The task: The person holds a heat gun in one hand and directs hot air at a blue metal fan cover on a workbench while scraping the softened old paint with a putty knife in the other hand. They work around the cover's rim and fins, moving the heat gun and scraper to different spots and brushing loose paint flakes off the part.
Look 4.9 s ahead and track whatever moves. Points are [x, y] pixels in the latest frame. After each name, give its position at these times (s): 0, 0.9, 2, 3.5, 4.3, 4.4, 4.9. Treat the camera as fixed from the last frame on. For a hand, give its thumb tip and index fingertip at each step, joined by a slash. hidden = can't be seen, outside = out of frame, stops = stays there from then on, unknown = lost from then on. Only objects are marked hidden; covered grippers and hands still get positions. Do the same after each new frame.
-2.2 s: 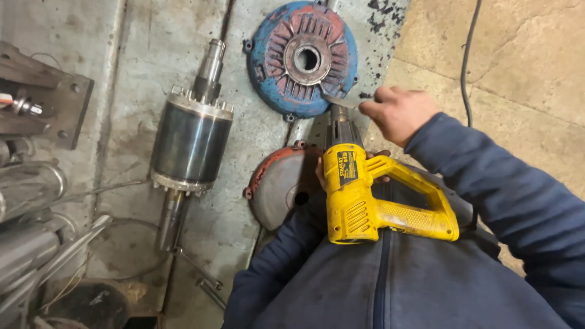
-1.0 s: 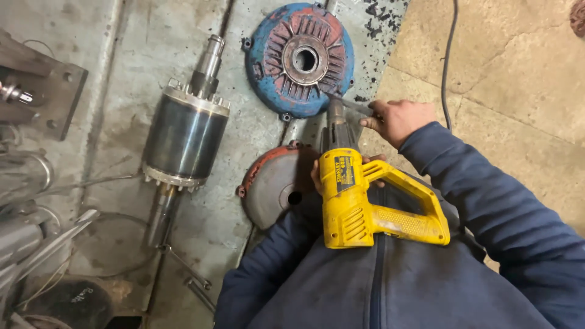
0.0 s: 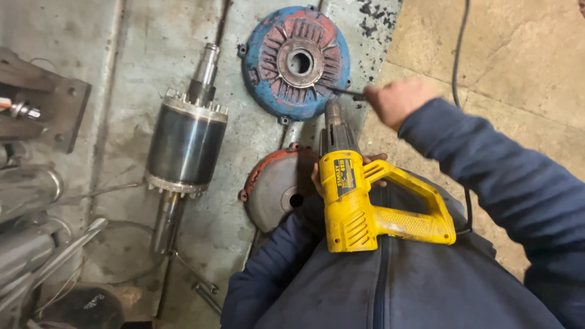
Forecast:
yellow heat gun: hidden hidden [341, 207] [374, 200] [364, 202] [364, 202] [374, 199]
metal putty knife: [352, 92] [341, 104] [342, 115] [341, 98] [339, 93] [336, 76] [343, 68]
right hand: [369, 94]/[374, 92] [353, 113]/[352, 105] [346, 121]/[347, 110] [346, 98]/[359, 84] [345, 88]/[358, 73] [345, 82]/[361, 67] [349, 75]/[363, 60]

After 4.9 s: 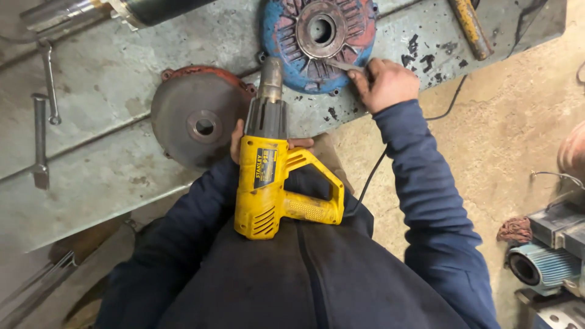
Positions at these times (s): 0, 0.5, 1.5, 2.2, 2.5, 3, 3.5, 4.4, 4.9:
yellow heat gun: [262, 179] [258, 179] [285, 178] [312, 181] [331, 186] [330, 183] [319, 183] [320, 175] [311, 173]
metal putty knife: [350, 68] [338, 75] [346, 84] [363, 78] [361, 61] [359, 90] [349, 95] [356, 94] [344, 84]
left hand: [235, 118]/[299, 130] [230, 117]/[294, 131] [269, 124]/[310, 145] [284, 133]/[328, 144] [296, 144]/[347, 143] [302, 139]/[356, 145] [295, 133]/[348, 145] [293, 130]/[342, 140] [286, 128]/[334, 141]
right hand: [348, 77]/[368, 80] [337, 80]/[357, 87] [349, 82]/[369, 80] [366, 77]/[386, 68] [361, 73]/[378, 59] [372, 102]/[377, 89] [361, 109]/[357, 95] [365, 113]/[361, 93] [362, 105]/[357, 91]

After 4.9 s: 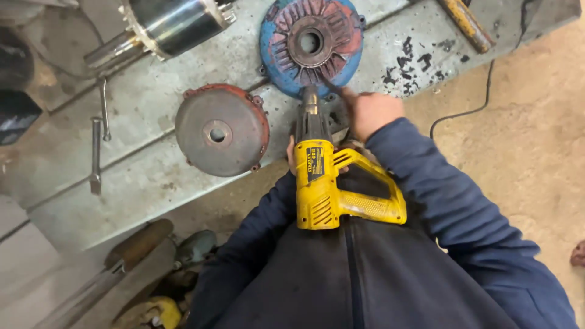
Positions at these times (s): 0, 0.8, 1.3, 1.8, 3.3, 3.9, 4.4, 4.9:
yellow heat gun: [316, 176] [294, 180] [287, 180] [290, 180] [334, 185] [321, 190] [318, 186] [334, 177]
metal putty knife: [334, 88] [342, 94] [342, 88] [356, 78] [361, 71] [359, 67] [368, 81] [346, 89]
left hand: [290, 135]/[336, 145] [277, 133]/[320, 154] [271, 130]/[315, 152] [274, 128]/[317, 152] [295, 149]/[346, 148] [287, 149]/[340, 154] [288, 144]/[340, 153] [307, 138]/[353, 149]
right hand: [352, 105]/[348, 93] [345, 114]/[345, 97] [347, 114]/[344, 96] [363, 96]/[362, 84] [376, 79]/[369, 73] [377, 74]/[366, 69] [381, 85]/[369, 82] [360, 107]/[359, 95]

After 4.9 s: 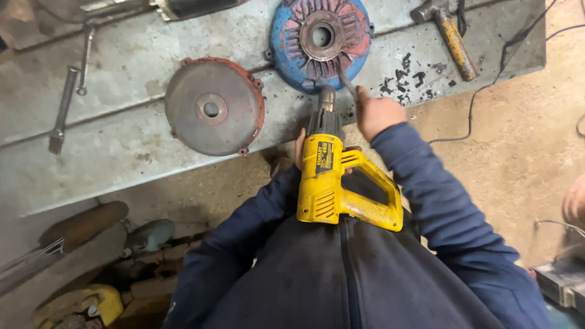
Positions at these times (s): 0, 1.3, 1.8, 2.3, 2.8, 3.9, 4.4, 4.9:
yellow heat gun: [322, 171] [310, 166] [307, 165] [298, 166] [283, 161] [275, 163] [272, 165] [269, 163]
metal putty knife: [349, 85] [338, 82] [346, 87] [331, 89] [339, 83] [332, 82] [319, 83] [313, 84]
left hand: [301, 128]/[344, 146] [295, 120]/[336, 144] [291, 118]/[336, 140] [282, 118]/[328, 140] [276, 111]/[319, 138] [271, 112]/[310, 144] [266, 117]/[303, 146] [261, 114]/[300, 144]
right hand: [360, 104]/[359, 93] [353, 97]/[352, 86] [354, 104]/[353, 91] [344, 106]/[342, 93] [340, 95]/[346, 95] [338, 109]/[339, 88] [326, 108]/[328, 86] [322, 102]/[323, 88]

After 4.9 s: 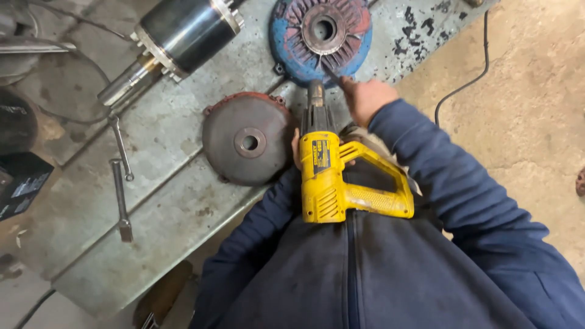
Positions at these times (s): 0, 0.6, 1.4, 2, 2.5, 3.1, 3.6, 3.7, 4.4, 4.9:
yellow heat gun: [322, 170] [314, 169] [327, 165] [367, 145] [385, 142] [376, 130] [404, 123] [408, 116] [412, 110] [412, 109]
metal putty knife: [335, 79] [341, 90] [358, 51] [361, 42] [365, 8] outside [320, 2] outside outside outside
left hand: [294, 128]/[343, 139] [303, 119]/[352, 134] [292, 124]/[340, 134] [326, 112]/[376, 107] [334, 121]/[381, 102] [313, 125]/[357, 100] [348, 120]/[383, 92] [352, 117]/[387, 89] [352, 105]/[380, 77] [352, 106]/[383, 79]
right hand: [351, 92]/[346, 78] [360, 105]/[348, 87] [373, 60]/[369, 53] [383, 37]/[380, 29] [378, 10]/outside outside outside outside outside outside

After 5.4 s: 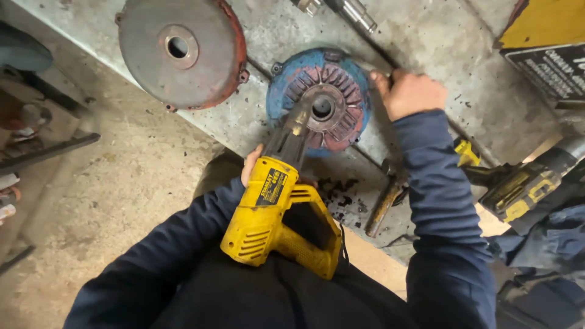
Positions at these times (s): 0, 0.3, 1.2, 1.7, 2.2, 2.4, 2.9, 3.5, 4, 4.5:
yellow heat gun: [265, 201] [259, 200] [254, 204] [246, 202] [257, 204] [270, 207] [255, 213] [219, 203] [195, 201] [208, 208]
metal putty knife: [369, 69] [358, 65] [366, 61] [398, 78] [364, 100] [372, 80] [377, 64] [317, 160] [303, 152] [311, 153]
left hand: [259, 141]/[293, 164] [255, 140]/[290, 167] [246, 143]/[282, 172] [235, 144]/[274, 170] [264, 144]/[293, 173] [261, 147]/[292, 175] [246, 152]/[283, 176] [231, 144]/[259, 180] [230, 146]/[250, 190] [246, 151]/[268, 191]
right hand: [369, 76]/[392, 89] [356, 73]/[377, 83] [368, 70]/[388, 80] [395, 88]/[402, 95] [368, 102]/[378, 110] [372, 91]/[384, 101] [376, 76]/[390, 87] [317, 172]/[325, 174] [306, 165]/[313, 173] [315, 160]/[326, 175]

